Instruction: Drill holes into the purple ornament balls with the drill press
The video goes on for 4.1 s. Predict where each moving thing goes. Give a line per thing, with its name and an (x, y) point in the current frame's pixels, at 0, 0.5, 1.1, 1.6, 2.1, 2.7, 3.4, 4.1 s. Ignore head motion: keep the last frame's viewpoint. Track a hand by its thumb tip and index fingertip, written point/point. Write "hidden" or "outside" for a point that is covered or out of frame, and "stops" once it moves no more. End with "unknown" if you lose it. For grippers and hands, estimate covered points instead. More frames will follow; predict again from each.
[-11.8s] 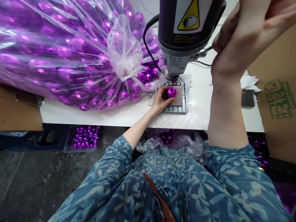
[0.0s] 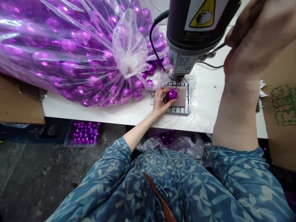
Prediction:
purple ornament ball: hidden hidden (155, 68) (165, 88) (174, 92) stops
drill press feed lever: (217, 52) (221, 46) (221, 46) (221, 47) (222, 48) (216, 56) (214, 60) (213, 60)
left hand: (176, 100)/(170, 91) (165, 103)/(174, 101) (162, 76)/(161, 69) (166, 85)/(165, 86) (176, 97)/(173, 86) (177, 100)/(173, 88) stops

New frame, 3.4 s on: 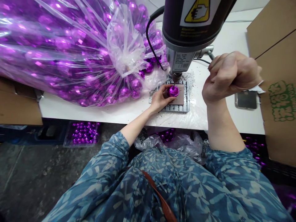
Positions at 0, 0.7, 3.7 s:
purple ornament ball: (173, 91) (173, 91) (156, 109)
drill press feed lever: (211, 57) (211, 57) (226, 27)
left hand: (175, 98)/(172, 86) (175, 98)/(172, 85) (151, 102)/(158, 103)
right hand: (219, 59)/(211, 69) (209, 66)/(210, 77) outside

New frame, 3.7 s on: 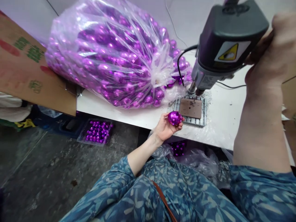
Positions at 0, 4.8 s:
purple ornament ball: (174, 118) (191, 105)
drill press feed lever: (245, 64) (234, 80)
left hand: (171, 111)/(178, 113) (192, 113)/(189, 102)
right hand: (273, 14)/(281, 32) (264, 68)/(236, 69)

